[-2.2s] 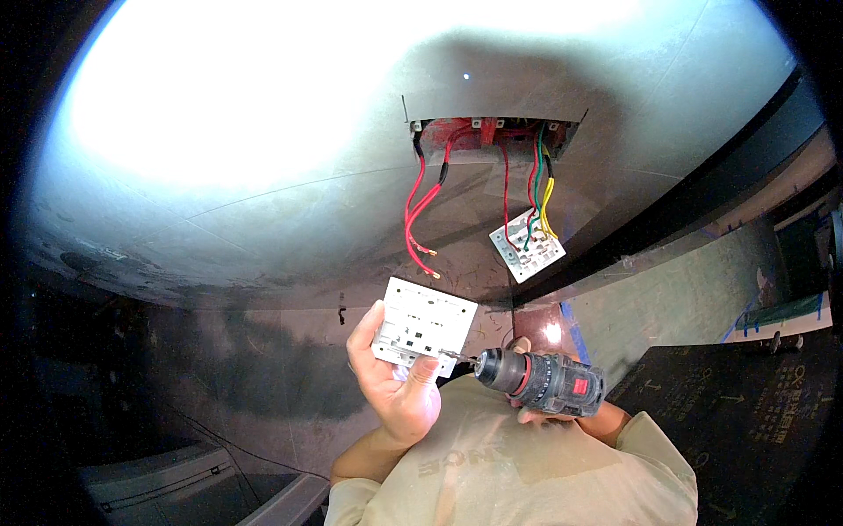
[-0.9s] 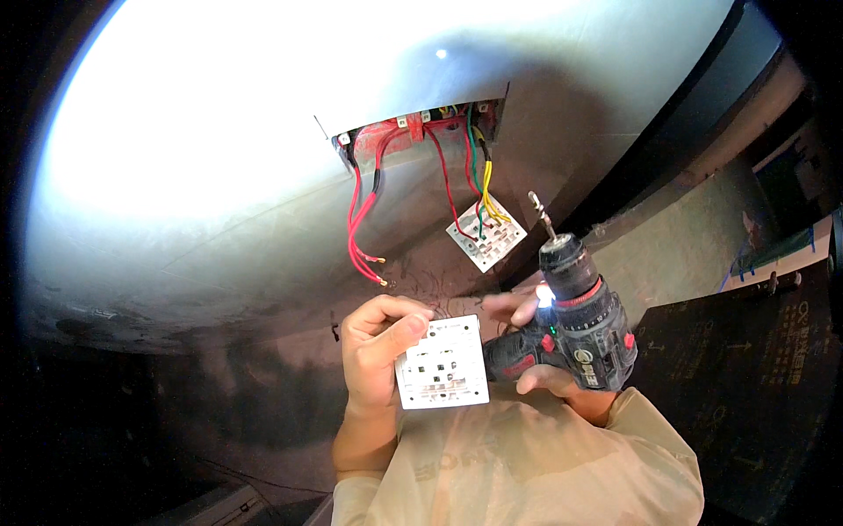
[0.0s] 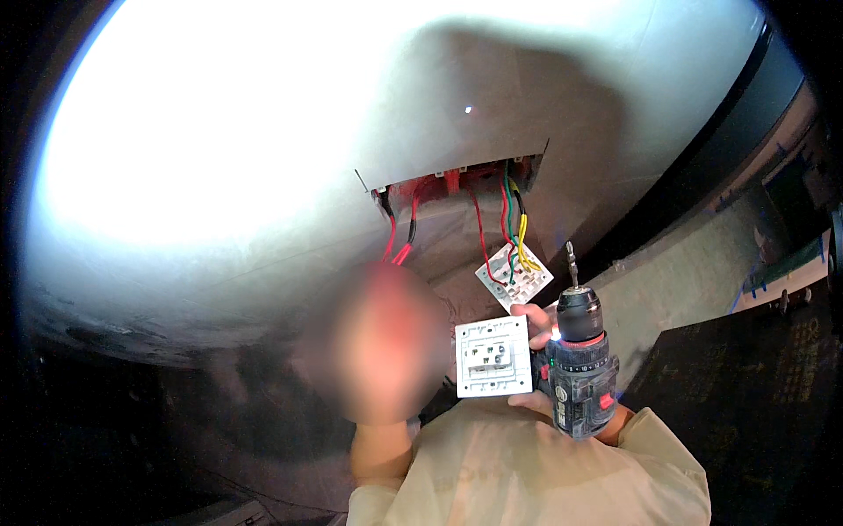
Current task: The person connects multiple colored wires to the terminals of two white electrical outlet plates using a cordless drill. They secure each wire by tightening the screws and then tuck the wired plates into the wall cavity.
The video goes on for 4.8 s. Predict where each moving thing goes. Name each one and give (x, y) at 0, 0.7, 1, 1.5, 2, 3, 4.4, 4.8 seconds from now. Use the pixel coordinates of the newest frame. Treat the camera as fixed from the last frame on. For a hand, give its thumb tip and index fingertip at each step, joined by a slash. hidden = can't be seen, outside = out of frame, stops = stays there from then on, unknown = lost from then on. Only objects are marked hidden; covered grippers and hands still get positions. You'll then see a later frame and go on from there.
white switch plate: (493, 356) (497, 332) (498, 331) (491, 331) (497, 330) (518, 328) (506, 323) (505, 326)
gray and red cordless drill: (580, 371) (581, 373) (580, 377) (567, 378) (571, 376) (589, 388) (570, 379) (567, 383)
forked red wire with black tape: (407, 249) (415, 251) (424, 250) (417, 251) (402, 255) (405, 246) (448, 255) (455, 257)
single red wire: (391, 239) (392, 240) (392, 241) (388, 244) (385, 262) (386, 251) (390, 260) (390, 260)
left hand: (367, 301)/(393, 288) (402, 307)/(413, 307) (422, 309)/(430, 305) (400, 311)/(416, 280) (395, 348)/(404, 335) (385, 316)/(392, 302) (467, 315)/(467, 319) (480, 319)/(480, 317)
right hand: (505, 409)/(526, 347) (494, 371)/(530, 321) (491, 377)/(533, 331) (489, 385)/(522, 328) (495, 376)/(529, 327) (538, 363)/(551, 295) (510, 363)/(541, 308) (528, 354)/(530, 322)

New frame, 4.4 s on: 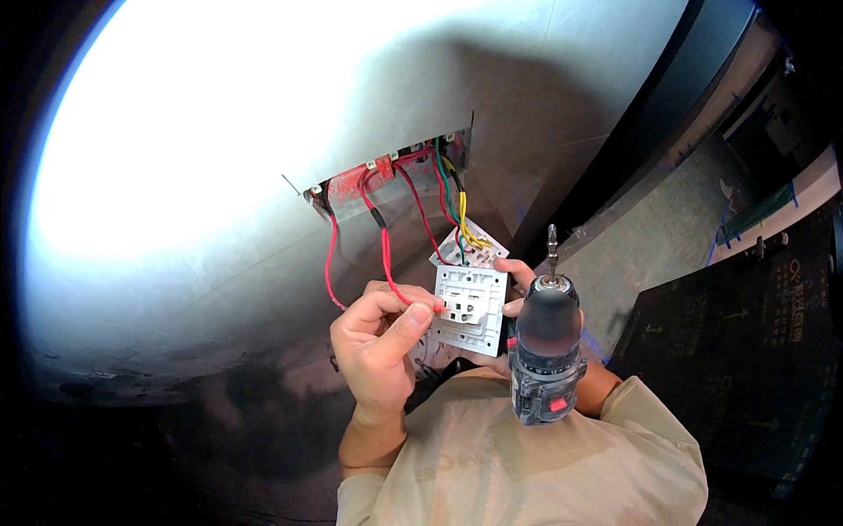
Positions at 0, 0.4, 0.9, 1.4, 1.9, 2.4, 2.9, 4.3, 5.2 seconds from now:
white switch plate: (469, 309) (468, 313) (465, 314) (450, 322) (441, 318) (440, 315) (440, 316) (437, 325) (431, 335)
gray and red cordless drill: (547, 360) (543, 366) (539, 360) (524, 362) (568, 339) (565, 314) (565, 311) (566, 315) (560, 332)
forked red wire with black tape: (386, 249) (395, 252) (405, 245) (389, 246) (387, 247) (390, 244) (391, 245) (408, 241) (399, 252)
left hand: (421, 308)/(422, 313) (436, 311)/(436, 309) (448, 311)/(446, 303) (426, 330)/(430, 313) (419, 338)/(422, 320) (418, 337)/(421, 316) (419, 342)/(425, 319) (418, 336)/(418, 334) (412, 346)/(413, 340)
right hand: (479, 351)/(504, 289) (496, 340)/(495, 305) (472, 360)/(499, 287) (469, 383)/(481, 300) (558, 397)/(537, 367) (572, 373)/(540, 337) (570, 368)/(553, 345) (566, 371)/(550, 351) (562, 367)/(542, 340)

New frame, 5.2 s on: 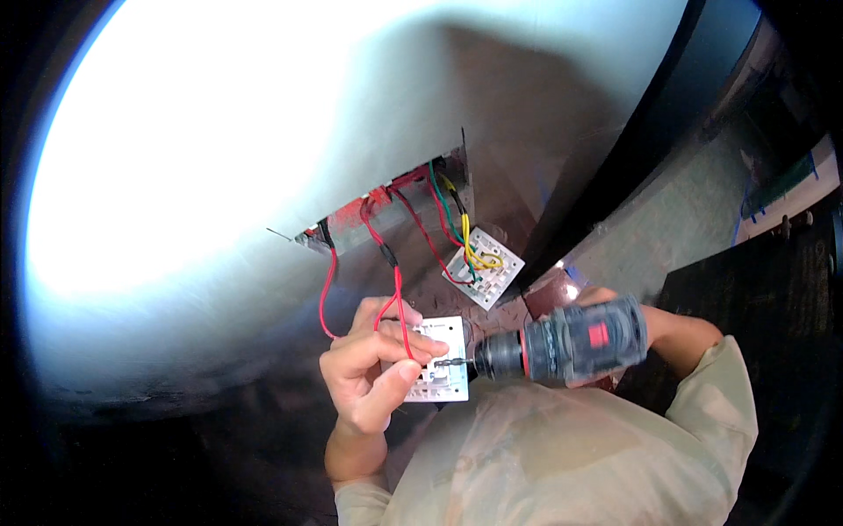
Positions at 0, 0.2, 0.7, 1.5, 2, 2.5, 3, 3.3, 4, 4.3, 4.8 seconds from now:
white switch plate: (433, 359) (425, 352) (492, 311) (468, 330) (468, 329) (469, 324) (465, 295) (460, 295) (452, 302) (450, 304) (443, 310)
gray and red cordless drill: (570, 343) (626, 330) (559, 386) (566, 325) (559, 327) (569, 298) (554, 419) (546, 414) (540, 414) (536, 413) (530, 416)
forked red wire with black tape: (398, 280) (379, 274) (412, 247) (384, 263) (392, 268) (385, 259) (364, 266) (366, 264) (365, 268) stops
left hand: (414, 372)/(418, 363) (398, 373)/(419, 343) (474, 326)/(452, 280) (413, 323)/(419, 316) (432, 331)/(425, 330) (430, 332)/(443, 326) (419, 328)/(425, 325) (428, 327)/(425, 324) (417, 332)/(414, 331) (413, 335)/(414, 330) (411, 340)/(409, 333)
right hand: (573, 378)/(551, 353) (579, 379)/(545, 330) (532, 348)/(501, 286) (500, 358)/(489, 288) (503, 345)/(496, 291) (499, 358)/(502, 273) (531, 420)/(529, 370) (522, 431)/(523, 370) (514, 431)/(512, 372) (508, 449)/(507, 374) (505, 447)/(504, 374)

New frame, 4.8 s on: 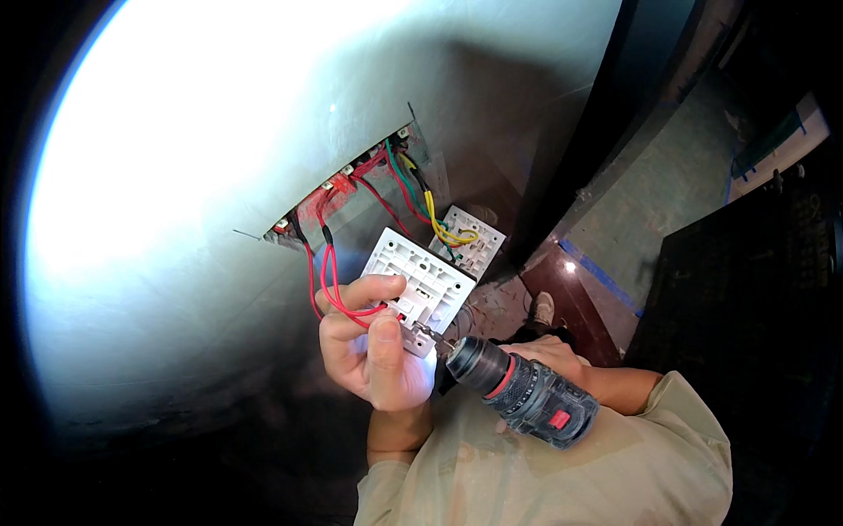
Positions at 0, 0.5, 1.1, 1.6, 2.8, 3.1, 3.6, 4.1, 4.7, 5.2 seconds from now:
white switch plate: (414, 289) (411, 288) (406, 306) (407, 312) (391, 326) (384, 328) (432, 304) (446, 280) (436, 285) (452, 282)
gray and red cordless drill: (526, 393) (520, 386) (514, 392) (522, 394) (514, 397) (516, 383) (548, 333) (541, 318) (501, 333) (535, 324)
forked red wire with black tape: (329, 260) (333, 252) (329, 257) (348, 254) (341, 259) (339, 263) (347, 249) (365, 247) (360, 253) (355, 259)
single red wire: (311, 281) (311, 281) (311, 281) (311, 281) (311, 281) (311, 281) (311, 281) (311, 281) (327, 262) (347, 257)
left hand: (384, 323)/(382, 316) (385, 316)/(380, 314) (385, 328)/(366, 270) (389, 334)/(370, 314) (384, 354)/(362, 345) (383, 346)/(362, 341) (408, 330)/(390, 309) (358, 351)/(336, 330) (344, 288)/(338, 281) (379, 290)/(359, 286)
right hand: (504, 427)/(492, 351) (505, 417)/(489, 347) (509, 420)/(486, 350) (507, 412)/(488, 353) (503, 408)/(474, 359) (512, 405)/(481, 351) (470, 379)/(497, 241) (464, 321)/(470, 236) (463, 335)/(458, 271) (462, 301)/(459, 251)

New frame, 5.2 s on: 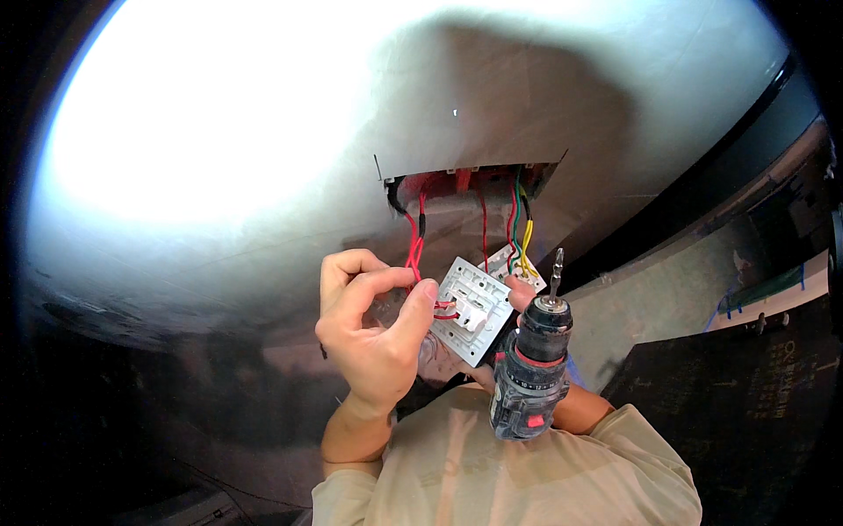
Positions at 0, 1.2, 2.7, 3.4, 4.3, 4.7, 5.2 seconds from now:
white switch plate: (470, 310) (459, 325) (468, 327) (449, 310) (444, 311) stops
gray and red cordless drill: (532, 375) (521, 342) (539, 360) (534, 364) (549, 353) (547, 351) (540, 356)
forked red wire with black tape: (418, 250) (423, 254) (448, 252) stops
single red wire: (412, 245) (387, 264) (420, 265) (404, 259) stops
left hand: (426, 289)/(411, 277) (441, 325)/(434, 258) (433, 306)/(428, 308) (417, 314)/(416, 312) (417, 314)/(409, 314) (414, 314)/(412, 313) (426, 321)/(417, 314)
right hand: (480, 331)/(484, 284) (443, 372)/(472, 304) (506, 321)/(485, 292) (488, 403)/(493, 331) (531, 411)/(522, 393) (531, 410)/(524, 393) (518, 409)/(519, 393)

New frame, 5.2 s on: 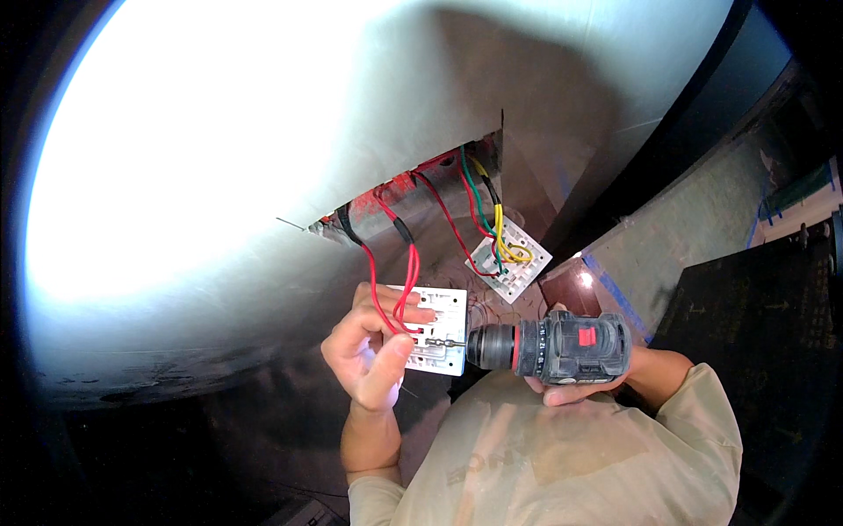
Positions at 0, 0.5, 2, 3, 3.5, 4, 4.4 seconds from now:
white switch plate: (428, 330) (429, 341) (424, 339) (436, 351) (433, 305) (419, 278) (419, 292)
gray and red cordless drill: (556, 348) (557, 365) (550, 356) (459, 496) outside stops
forked red wire with black tape: (414, 259) (407, 265) (395, 266) (367, 258) (369, 240) (353, 246) (355, 236)
single red wire: (373, 284) (375, 289) (367, 288) (362, 274) (366, 244) (344, 267) (342, 256)
left hand: (412, 344)/(405, 335) (447, 363)/(418, 327) (440, 359)/(410, 317) (364, 273)/(401, 277) (383, 225)/(404, 241) (426, 324)/(334, 278) (407, 325)/(356, 280)
right hand: (544, 405)/(544, 386) (553, 406)/(538, 379) (572, 403)/(510, 345) (477, 488)/(457, 485) (416, 237)/(361, 217) (394, 207)/(385, 193) (404, 204)/(392, 191)

